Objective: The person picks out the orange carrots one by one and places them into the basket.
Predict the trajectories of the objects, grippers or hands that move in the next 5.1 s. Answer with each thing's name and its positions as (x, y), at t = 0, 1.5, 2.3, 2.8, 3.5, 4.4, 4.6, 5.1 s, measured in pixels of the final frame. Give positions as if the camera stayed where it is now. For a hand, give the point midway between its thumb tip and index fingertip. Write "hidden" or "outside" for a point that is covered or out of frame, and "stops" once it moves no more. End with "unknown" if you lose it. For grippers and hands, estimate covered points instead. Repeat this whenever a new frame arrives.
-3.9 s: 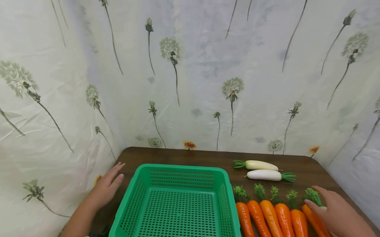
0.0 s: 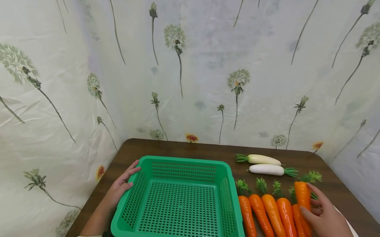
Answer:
orange carrot with green top: (304, 204) (256, 204) (241, 198) (227, 195) (210, 188) (181, 185) (173, 183) (167, 185)
right hand: (305, 192) (262, 191) (248, 183) (235, 180) (217, 170) (188, 169) (181, 168) (175, 170)

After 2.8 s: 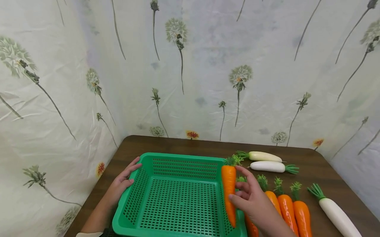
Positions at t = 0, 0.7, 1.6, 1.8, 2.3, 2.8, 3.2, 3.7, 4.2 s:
orange carrot with green top: (229, 192) (212, 185) (183, 182) (175, 180) (169, 182) (166, 183) (162, 185) (160, 191) (158, 194)
right hand: (237, 177) (220, 168) (190, 166) (183, 165) (177, 167) (173, 170) (169, 172) (166, 179) (164, 181)

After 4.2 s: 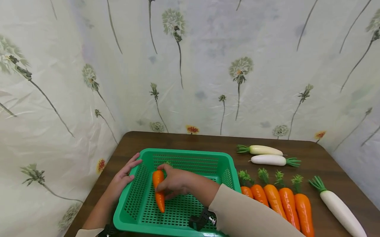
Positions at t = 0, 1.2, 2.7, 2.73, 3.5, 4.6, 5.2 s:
orange carrot with green top: (159, 190) (151, 195) stops
right hand: (164, 177) (165, 180) (194, 165) (194, 165) (223, 163) (247, 159) (258, 164)

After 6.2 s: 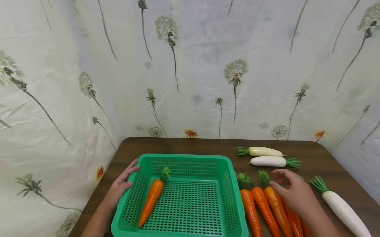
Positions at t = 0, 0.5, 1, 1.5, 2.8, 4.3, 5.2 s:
orange carrot with green top: (306, 227) (306, 227) (306, 227) (306, 227) (302, 215) (291, 207) (270, 204)
right hand: (274, 174) (282, 177) (291, 179) (297, 184) (301, 197) (297, 181) (278, 179)

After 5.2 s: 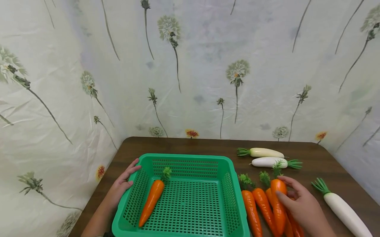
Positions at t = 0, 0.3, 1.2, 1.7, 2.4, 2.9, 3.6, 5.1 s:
orange carrot with green top: (279, 205) (271, 205) (257, 206) (251, 201) (240, 198) (228, 193) (209, 186) (181, 186)
right hand: (279, 180) (272, 180) (257, 179) (251, 175) (241, 172) (229, 168) (211, 162) (183, 166)

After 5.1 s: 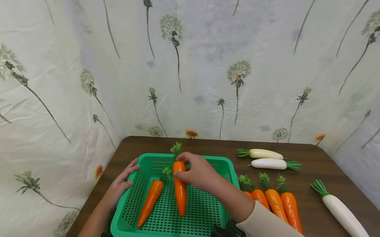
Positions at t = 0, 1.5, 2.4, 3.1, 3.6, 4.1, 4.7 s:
orange carrot with green top: (180, 187) (175, 195) (173, 200) (174, 200) (169, 204) stops
right hand: (183, 166) (179, 176) (178, 180) (179, 180) (179, 182) (179, 181) (182, 176)

